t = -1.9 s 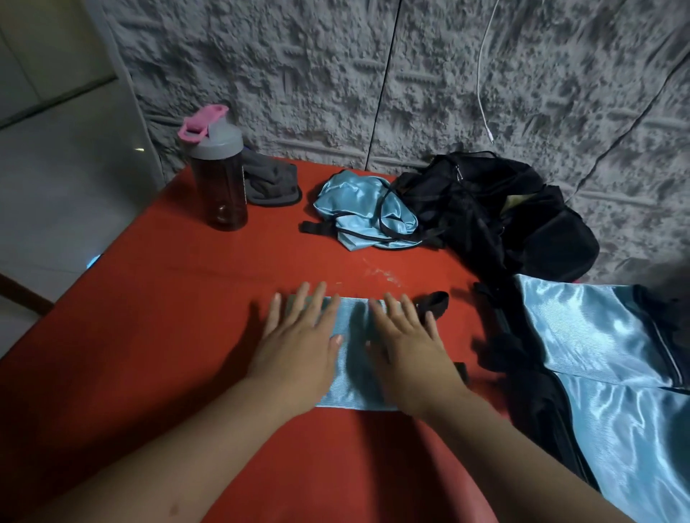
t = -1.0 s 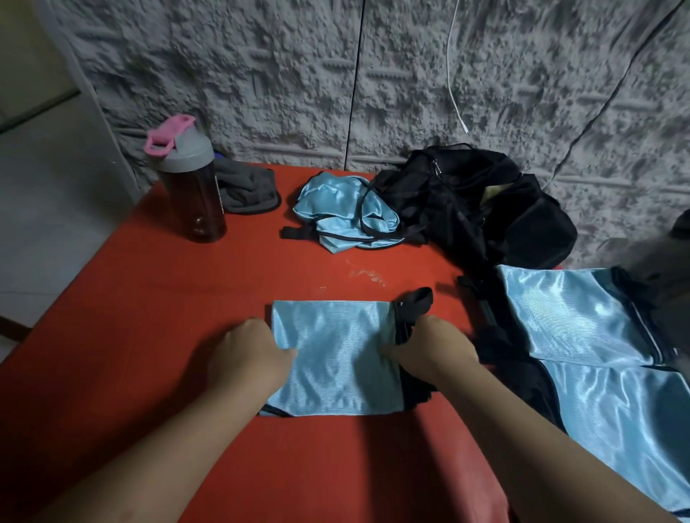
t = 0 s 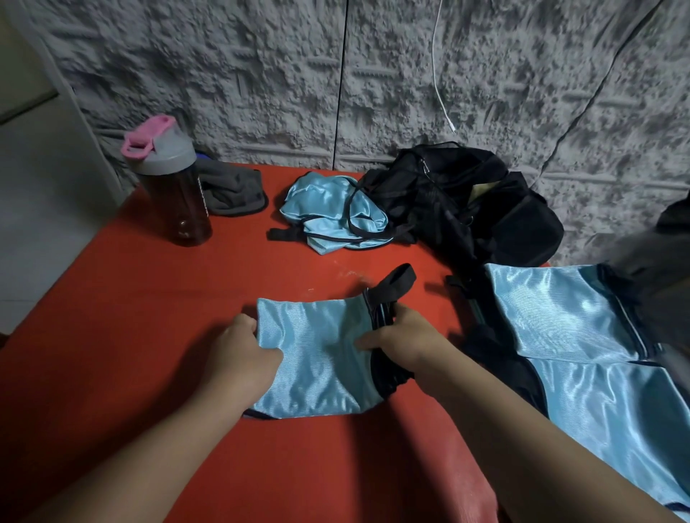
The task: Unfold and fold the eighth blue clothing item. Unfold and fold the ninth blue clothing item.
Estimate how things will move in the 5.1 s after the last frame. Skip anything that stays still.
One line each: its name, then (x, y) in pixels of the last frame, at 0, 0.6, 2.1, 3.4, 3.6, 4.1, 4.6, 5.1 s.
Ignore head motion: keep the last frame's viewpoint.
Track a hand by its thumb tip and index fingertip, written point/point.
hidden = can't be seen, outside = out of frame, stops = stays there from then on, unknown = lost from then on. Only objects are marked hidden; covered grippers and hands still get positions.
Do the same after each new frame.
light blue satin bib with black trim (eighth item): (321, 356) (319, 354) (642, 431) (605, 415) stops
light blue satin bib with black trim (ninth item): (334, 213) (334, 213) (334, 213) (334, 213) (334, 213) (334, 213) (334, 213) (320, 309)
left hand: (272, 348)/(266, 336) (257, 349)/(272, 314) (576, 433)/(585, 378) (550, 394)/(518, 338) (415, 361)/(400, 331) (319, 276)/(311, 267) (305, 259)/(300, 255) (312, 347)/(312, 315)
right hand: (355, 345)/(362, 321) (368, 342)/(362, 334) outside (583, 377)/(575, 343) (495, 352)/(491, 357) (337, 285)/(341, 269) (293, 286)/(300, 262) (298, 446)/(297, 421)

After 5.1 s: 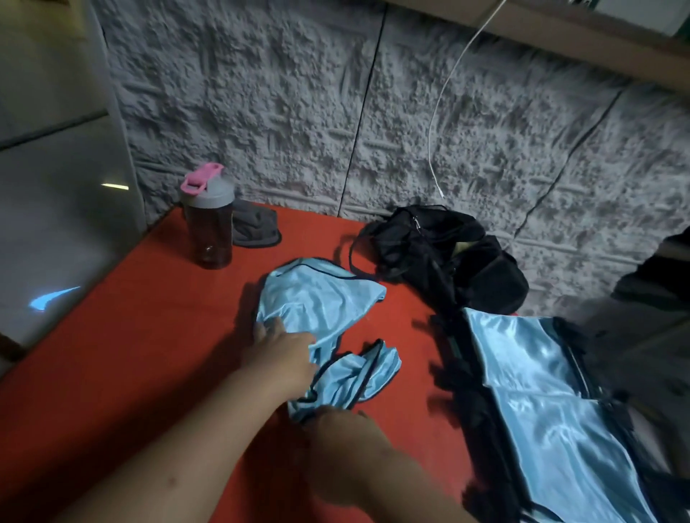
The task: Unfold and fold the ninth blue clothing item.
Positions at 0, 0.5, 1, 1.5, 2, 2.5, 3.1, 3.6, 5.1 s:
light blue satin bib with black trim (ninth item): (320, 334) (310, 358) (301, 365) (284, 383) (293, 384) (299, 397) (292, 400) (303, 410) (297, 397)
left hand: (316, 362)/(316, 336) (269, 355)/(277, 345) (267, 353)/(285, 303) (222, 384)/(218, 387) (287, 379)/(296, 362) (292, 368)/(261, 361) (286, 389)/(261, 335) (295, 361)/(279, 360) (290, 322)/(284, 301)
right hand: (299, 445)/(297, 427) (327, 393)/(333, 381) (332, 406)/(328, 380) (381, 361)/(364, 353) (337, 404)/(340, 391) (345, 380)/(365, 355) (368, 370)/(398, 345) (353, 370)/(352, 344) (329, 370)/(356, 335)

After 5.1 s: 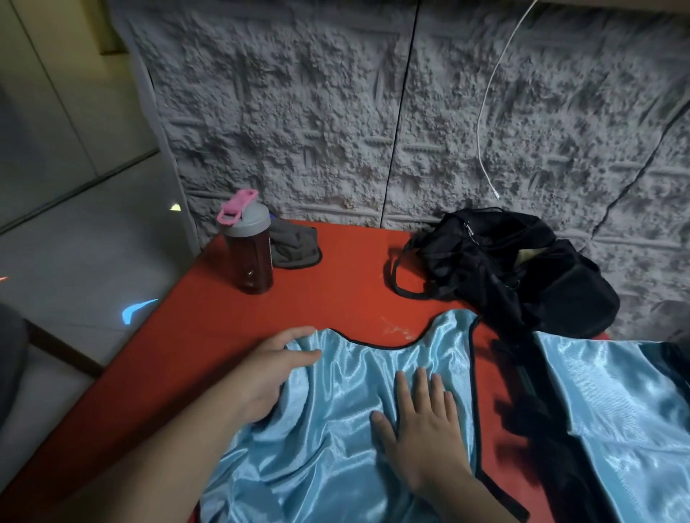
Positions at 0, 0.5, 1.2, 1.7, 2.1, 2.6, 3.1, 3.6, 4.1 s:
light blue satin bib with black trim (ninth item): (345, 431) (339, 415) (338, 426) (338, 409) (351, 413) (339, 421) (346, 417) (343, 428) (346, 420)
left hand: (331, 357)/(325, 332) (315, 317)/(320, 308) (278, 345)/(271, 339) (325, 289)/(325, 287) (327, 333)/(313, 300) (331, 349)/(309, 339) (325, 326)/(309, 295) (295, 347)/(284, 315) (317, 334)/(308, 310)
right hand: (377, 408)/(406, 366) (374, 411)/(401, 405) (397, 379)/(403, 367) (378, 370)/(392, 338) (403, 358)/(416, 340) (373, 372)/(373, 353) (395, 362)/(415, 333) (416, 365)/(436, 340) (385, 364)/(400, 338)

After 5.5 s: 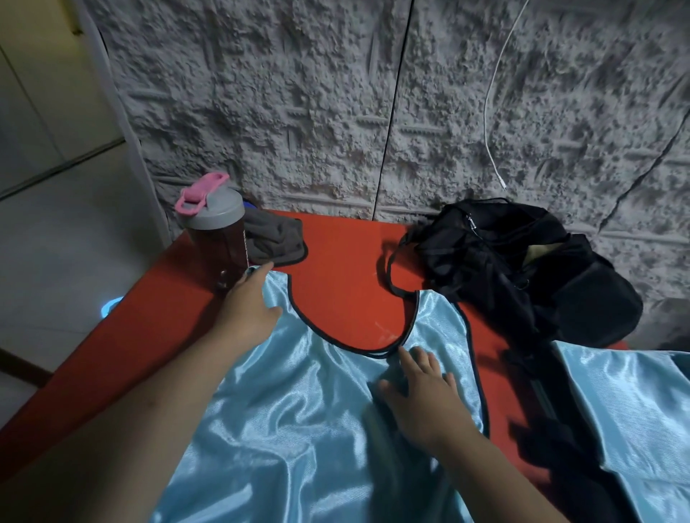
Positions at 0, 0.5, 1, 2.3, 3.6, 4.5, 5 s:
light blue satin bib with black trim (ninth item): (323, 431) (323, 457) (324, 461) (350, 470) (355, 488) (350, 502) (349, 475)
left hand: (278, 308)/(267, 261) (263, 353)/(246, 338) (261, 409)/(233, 410) (223, 431)/(222, 432) outside outside outside
right hand: (375, 375)/(395, 341) (439, 379)/(464, 369) (456, 417)/(461, 422) (465, 443)/(484, 446) outside outside outside

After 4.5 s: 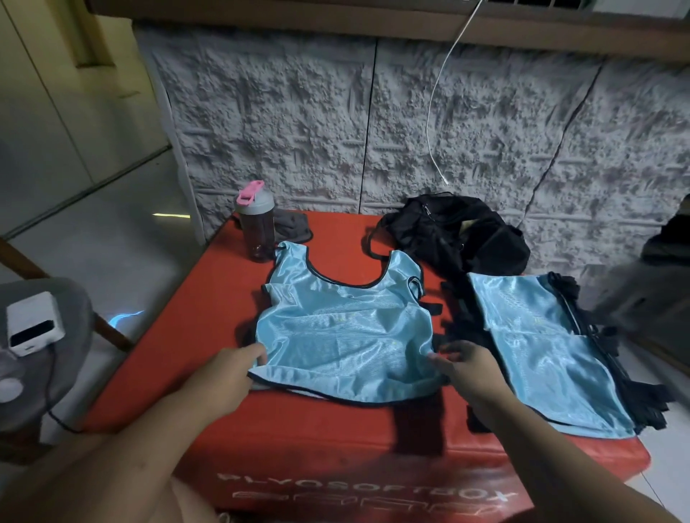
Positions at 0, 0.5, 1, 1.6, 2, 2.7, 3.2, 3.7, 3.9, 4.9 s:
left hand: (239, 380)/(259, 368) (248, 368)/(270, 363) (271, 369)/(273, 357) (261, 343)/(254, 362) (258, 336)/(257, 336) (268, 358)/(261, 357) (273, 336)/(258, 349) (262, 349)/(253, 357) (266, 355)/(241, 372) (247, 347)/(253, 339)
right hand: (424, 360)/(437, 357) (429, 380)/(409, 369) (433, 338)/(438, 345) (431, 341)/(449, 356) (442, 337)/(447, 331) (434, 349)/(444, 355) (449, 352)/(449, 353) (468, 348)/(454, 341) (469, 346)/(461, 340) (479, 357)/(470, 355)

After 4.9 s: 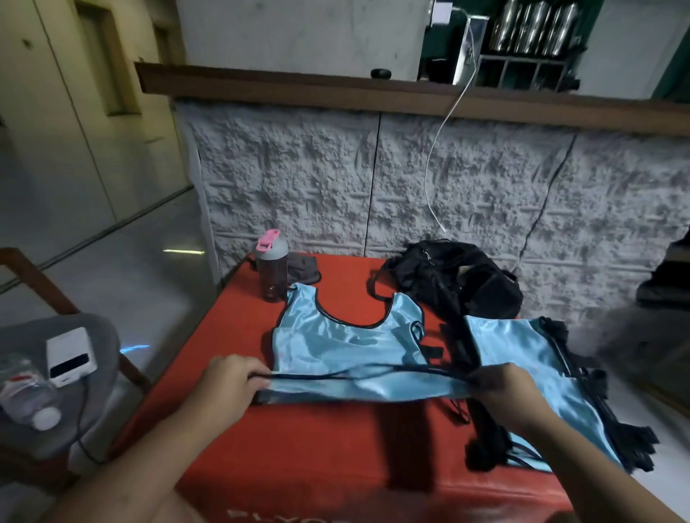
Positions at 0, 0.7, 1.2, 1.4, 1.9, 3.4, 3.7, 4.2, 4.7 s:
light blue satin bib with black trim (ninth item): (350, 361) (358, 386) (362, 418) (362, 415) (352, 411) (343, 381) (343, 380) (344, 378) (344, 374)
left hand: (266, 382)/(271, 375) (234, 363)/(240, 368) (232, 339)/(241, 348) (227, 332)/(246, 339) (239, 387)/(255, 363) (276, 336)/(277, 338) (284, 338)/(282, 339) (282, 325)/(286, 312) (279, 327)/(287, 304)
right hand: (473, 396)/(464, 394) (490, 397)/(501, 407) (524, 398)/(539, 411) (522, 386)/(515, 386) (468, 383)/(468, 387) (405, 332)/(410, 339) (412, 336)/(412, 339) (419, 333)/(419, 337) (419, 335)/(408, 324)

